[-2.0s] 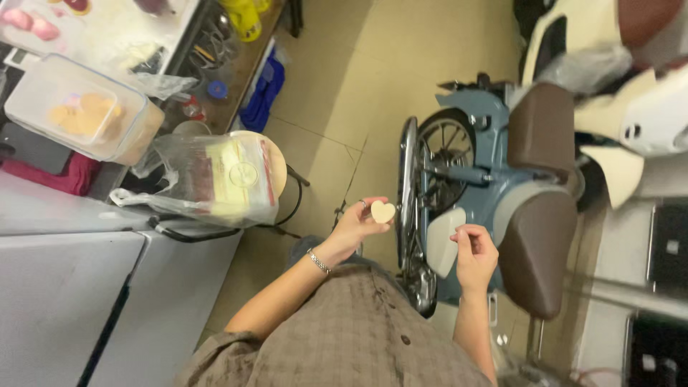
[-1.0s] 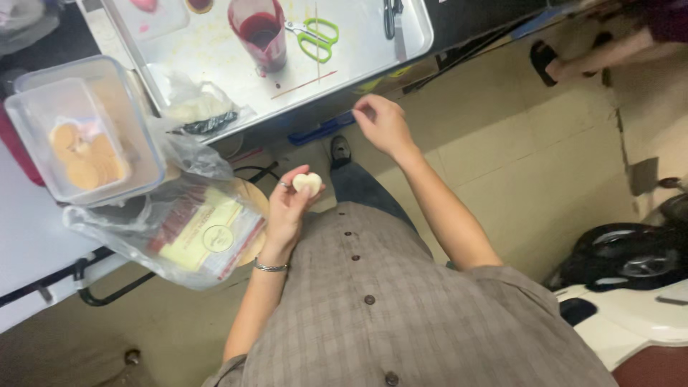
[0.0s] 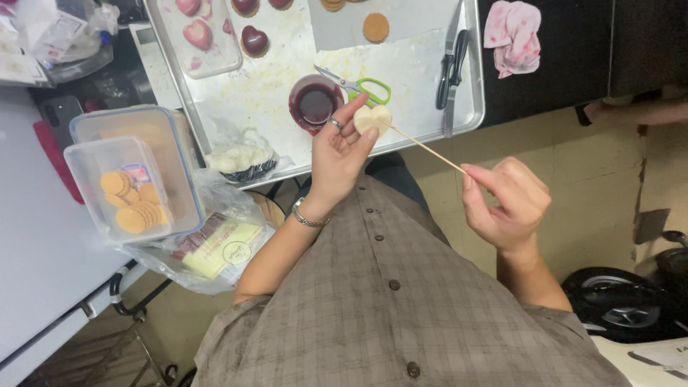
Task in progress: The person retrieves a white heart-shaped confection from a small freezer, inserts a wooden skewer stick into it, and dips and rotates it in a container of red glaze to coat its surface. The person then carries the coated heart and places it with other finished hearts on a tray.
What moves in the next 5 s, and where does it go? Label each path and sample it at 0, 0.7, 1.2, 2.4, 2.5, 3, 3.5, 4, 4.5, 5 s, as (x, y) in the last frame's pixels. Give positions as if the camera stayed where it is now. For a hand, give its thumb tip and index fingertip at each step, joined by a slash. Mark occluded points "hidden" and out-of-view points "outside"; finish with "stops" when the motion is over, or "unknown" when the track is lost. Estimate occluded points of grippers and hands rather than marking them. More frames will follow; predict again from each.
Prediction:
heart-shaped confection: (372, 119) (421, 75) (449, 82) (643, 80) (660, 90) (653, 42) outside outside (371, 169) (365, 177)
wooden skewer: (432, 152) (476, 120) (490, 127) (687, 119) outside outside outside (602, 5) (461, 172) (378, 166)
plastic cup of red glaze: (316, 104) (316, 104) (316, 104) (316, 104) (316, 104) (316, 104) (313, 114) (335, 121) (363, 152) (380, 168)
pink stained cloth: (513, 38) (513, 38) (513, 38) (513, 38) (527, 42) (524, 64) (501, 85) stops
left hand: (373, 131)/(363, 92) (426, 94)/(412, 59) (449, 100)/(439, 63) (509, 59)/(545, 25) (530, 49)/(565, 10) (515, 61)/(512, 49) (341, 127)/(282, 111) (330, 125)/(289, 112) (362, 144)/(310, 129) (390, 153)/(337, 136)
right hand: (466, 170)/(466, 164) (512, 149)/(516, 142) (518, 148)/(523, 145) outside outside outside outside/(662, 24) outside/(655, 22) (579, 197)/(546, 149) (394, 154)/(395, 161)

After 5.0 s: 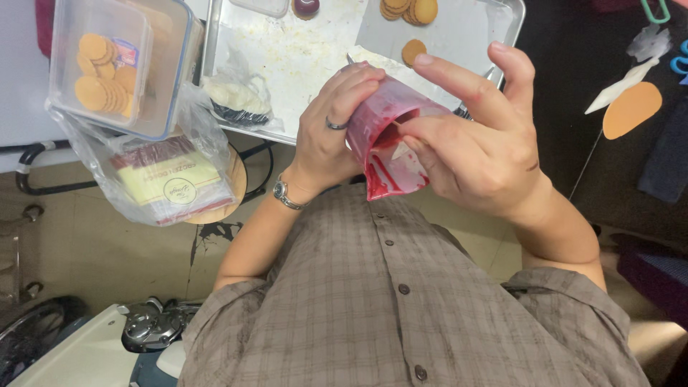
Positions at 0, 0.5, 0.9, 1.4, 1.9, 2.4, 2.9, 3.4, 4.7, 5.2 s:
heart-shaped confection: (381, 129) (370, 137) (367, 126) (399, 92) (401, 94) (424, 93) (433, 101) (431, 102) (423, 108) (423, 108)
wooden skewer: (397, 125) (383, 131) (430, 148) (471, 87) (445, 82) hidden hidden hidden hidden hidden
plastic cup of red glaze: (389, 140) (383, 143) (374, 134) (355, 108) (345, 111) (366, 115) (366, 116) (366, 117) stops
left hand: (401, 135)/(371, 82) (392, 140)/(361, 90) (377, 136)/(341, 84) (372, 143)/(338, 75) (359, 132)/(333, 88) (374, 142)/(354, 92) (371, 144)/(354, 93) (371, 144)/(355, 94) (367, 141)/(349, 91) (367, 141)/(349, 91)
right hand: (416, 122)/(415, 126) (402, 136)/(406, 136) (485, 175)/(481, 151) (536, 86)/(517, 92) (473, 78)/(464, 79) (466, 86)/(454, 87) (456, 93)/(454, 93) (454, 94)/(451, 95) (446, 94)/(441, 92) (446, 94)/(441, 92)

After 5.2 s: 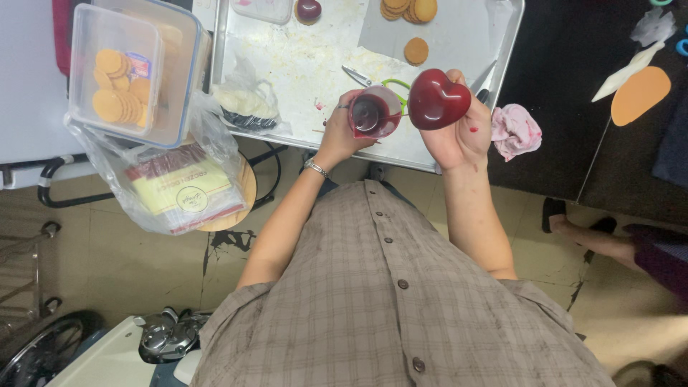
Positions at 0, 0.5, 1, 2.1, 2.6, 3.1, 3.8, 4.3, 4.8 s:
heart-shaped confection: (437, 100) (439, 99) (439, 99) (426, 100) (356, 117) (365, 119) (357, 128) (373, 123) (392, 117)
wooden skewer: hidden hidden hidden (452, 86) (418, 102) (423, 103) (413, 108) (423, 101) (431, 95)
left hand: (380, 138)/(361, 91) (380, 140)/(362, 92) (380, 141)/(363, 93) (379, 142)/(360, 89) (315, 136)/(329, 86) (366, 139)/(413, 88) (368, 125)/(407, 78) (365, 66)/(405, 38) (370, 61)/(418, 52)

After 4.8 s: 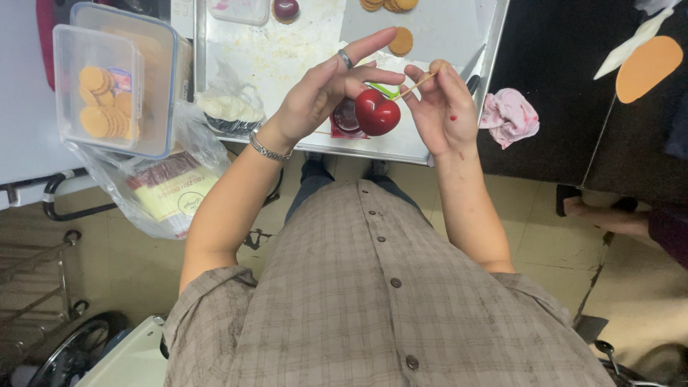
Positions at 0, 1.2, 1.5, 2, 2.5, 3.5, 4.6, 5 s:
heart-shaped confection: (376, 112) (380, 98) (379, 97) (376, 97) (346, 121) (335, 121) (366, 117) (371, 122)
wooden skewer: (415, 86) (418, 81) (417, 81) (415, 81) (397, 93) (402, 93) (409, 89) (409, 89)
left hand: (337, 59)/(390, 45) (334, 137)/(325, 91) (336, 146)/(327, 100) (325, 143)/(302, 93) (265, 100)/(306, 27) (306, 74)/(372, 42) (307, 44)/(385, 50) (311, 54)/(380, 52)

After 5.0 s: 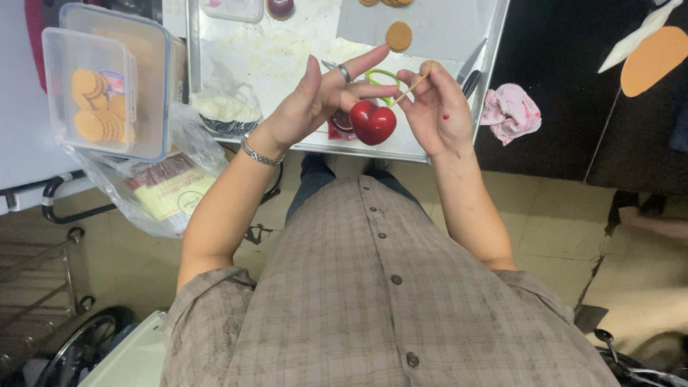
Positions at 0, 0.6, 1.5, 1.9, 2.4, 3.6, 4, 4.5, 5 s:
heart-shaped confection: (372, 121) (374, 119) (385, 108) (377, 101) (381, 104) (377, 107) (379, 105) (373, 115) (381, 118)
left hand: (308, 57)/(380, 51) (310, 62)/(379, 46) (327, 138)/(326, 86) (335, 157)/(333, 121) (294, 146)/(277, 83) (273, 93)/(347, 85) (279, 94)/(345, 70) (288, 98)/(345, 56) (285, 105)/(328, 53)
right hand: (438, 68)/(429, 77) (437, 68)/(428, 74) (439, 68)/(433, 72) (433, 66)/(427, 71) (430, 65)/(423, 69) (427, 66)/(419, 69) (422, 67)/(413, 70) (417, 70)/(408, 74) (416, 71)/(407, 77)

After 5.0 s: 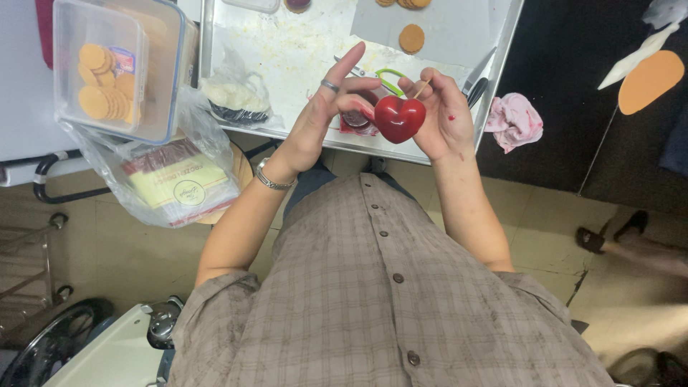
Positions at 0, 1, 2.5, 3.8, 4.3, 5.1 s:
heart-shaped confection: (399, 118) (397, 107) (424, 121) (435, 138) stops
wooden skewer: (421, 89) (422, 83) hidden (421, 104) stops
left hand: (319, 97)/(358, 49) (341, 158)/(343, 125) (351, 204)/(307, 141) (360, 212)/(330, 146) (359, 211)/(335, 141) (361, 215)/(340, 150)
right hand: (438, 74)/(429, 79) (438, 73)/(431, 77) (423, 83)/(415, 92) stops

